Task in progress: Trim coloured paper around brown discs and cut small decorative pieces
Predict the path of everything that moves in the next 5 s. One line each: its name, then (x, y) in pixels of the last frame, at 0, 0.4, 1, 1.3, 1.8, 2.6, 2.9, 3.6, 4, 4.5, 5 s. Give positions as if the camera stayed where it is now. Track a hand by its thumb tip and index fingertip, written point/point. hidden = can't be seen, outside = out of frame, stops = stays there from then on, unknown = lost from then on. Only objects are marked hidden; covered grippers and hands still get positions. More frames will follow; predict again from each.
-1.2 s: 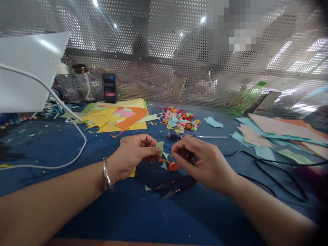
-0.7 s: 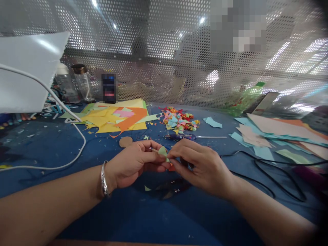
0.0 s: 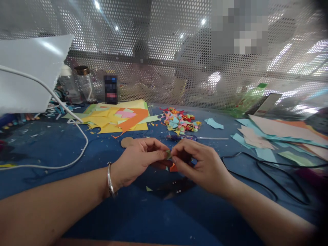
small green paper piece: (169, 155) (168, 154) (169, 154) (168, 155) (169, 155) (172, 156) (176, 147) (174, 148) (172, 151) (169, 151) (168, 147)
orange paper-covered disc: (173, 168) (173, 168) (173, 168) (173, 168) (173, 168) (173, 168) (175, 167) (173, 145) (172, 148) (169, 146) (169, 144)
left hand: (173, 153)/(168, 154) (174, 162)/(173, 155) (171, 159)/(171, 158) (168, 159)/(171, 159) (171, 163)/(173, 160) (177, 163)/(172, 169) (175, 172)/(177, 169) (169, 153)/(170, 151) (173, 148)/(165, 143) (169, 144)/(160, 142) (167, 143)/(159, 140)
right hand: (175, 157)/(174, 161) (175, 154)/(175, 158) (174, 155)/(174, 158) (174, 155)/(172, 156) (174, 157)/(174, 161) (176, 153)/(181, 157) (181, 146)/(186, 151) (180, 148)/(182, 153) (179, 151)/(180, 156) (177, 153)/(174, 152) (174, 150)/(173, 150)

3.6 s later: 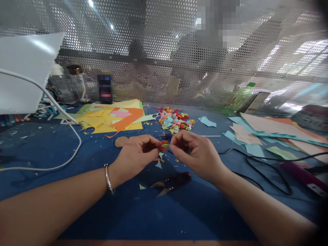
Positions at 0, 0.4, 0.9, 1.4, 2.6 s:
left hand: (161, 152)/(162, 150) (164, 147)/(157, 142) (160, 143)/(153, 141) stops
right hand: (171, 147)/(174, 151) (170, 149)/(171, 154) (168, 151)/(166, 150) (166, 148)/(165, 149) (164, 149)/(165, 151)

